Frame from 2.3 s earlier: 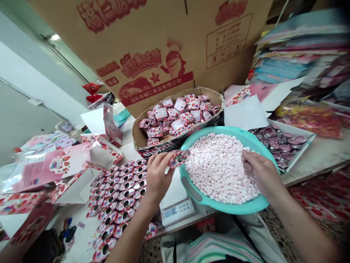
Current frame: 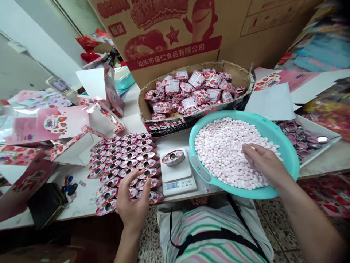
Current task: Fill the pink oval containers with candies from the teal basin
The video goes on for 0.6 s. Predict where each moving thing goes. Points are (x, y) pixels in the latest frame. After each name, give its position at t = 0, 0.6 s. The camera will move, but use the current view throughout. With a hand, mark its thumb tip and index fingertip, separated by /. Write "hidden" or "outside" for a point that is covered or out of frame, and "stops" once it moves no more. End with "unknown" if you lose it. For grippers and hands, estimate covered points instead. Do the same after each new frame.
left hand: (149, 180)/(139, 172) (141, 189)/(134, 181)
right hand: (243, 145)/(245, 154) (221, 144)/(234, 155)

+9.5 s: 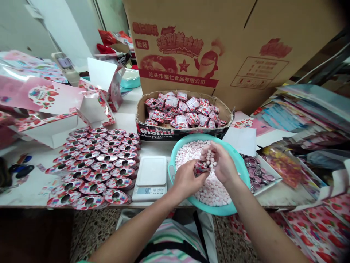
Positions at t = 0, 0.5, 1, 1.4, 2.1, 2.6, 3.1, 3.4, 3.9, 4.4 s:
handful of pale pink candies: hidden hidden hidden hidden hidden (223, 160) (216, 156) (214, 158) (211, 157) (210, 155)
left hand: (207, 173)/(205, 166) (208, 174)/(206, 165) (208, 172)/(206, 163) (203, 177)/(201, 163) (202, 172)/(196, 160) (200, 174)/(198, 162) (206, 178)/(207, 166) stops
right hand: (211, 141)/(206, 149) (211, 139)/(206, 148) (212, 140)/(206, 150) (229, 145)/(223, 150) (195, 181)/(194, 181) (221, 150)/(222, 152) (216, 145)/(216, 147) (215, 144)/(216, 151) (213, 142)/(214, 151) (210, 141)/(210, 151)

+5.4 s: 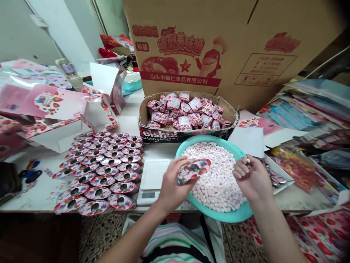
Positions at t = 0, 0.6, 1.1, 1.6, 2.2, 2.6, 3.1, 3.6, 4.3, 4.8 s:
pink oval container: (193, 171) (156, 171) (157, 170) (157, 170) (153, 161) (191, 150) (192, 152) (193, 155) (186, 151) (150, 165)
left hand: (195, 176)/(190, 162) (159, 175)/(155, 168) (153, 178)/(145, 162) (151, 178)/(145, 164) (154, 166)/(152, 156) (181, 151)/(192, 143) (182, 152)/(193, 146) (182, 154)/(193, 149) (183, 156)/(185, 146) (154, 171)/(149, 162)
right hand: (246, 154)/(249, 164) (232, 168)/(230, 176) (233, 169)/(230, 177) (232, 170)/(229, 177) (229, 169)/(226, 177) stops

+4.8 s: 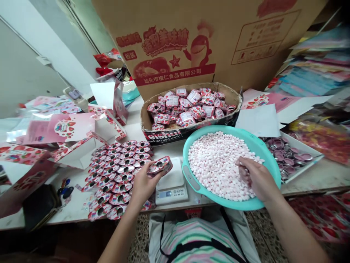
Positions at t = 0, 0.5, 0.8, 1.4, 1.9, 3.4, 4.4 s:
pink oval container: (160, 167) (165, 168) stops
left hand: (163, 171)/(157, 163) (167, 172)/(162, 163) (159, 171)/(155, 163) (160, 174)/(158, 166) (147, 185)/(147, 177) (135, 201)/(136, 195) (132, 201)/(135, 195)
right hand: (239, 157)/(238, 166) (238, 157)/(238, 165) (238, 158)/(238, 166) (237, 158)/(237, 166) (183, 153)/(186, 160) (163, 164)/(161, 165) (154, 166)/(165, 167)

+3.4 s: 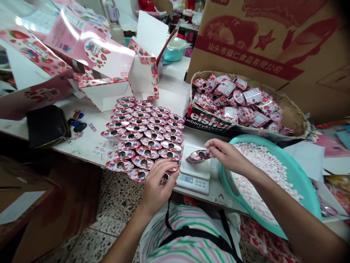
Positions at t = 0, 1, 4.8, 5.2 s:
left hand: (175, 173)/(179, 168) (173, 173)/(177, 168) (257, 115)/(255, 109) (290, 128)/(301, 111)

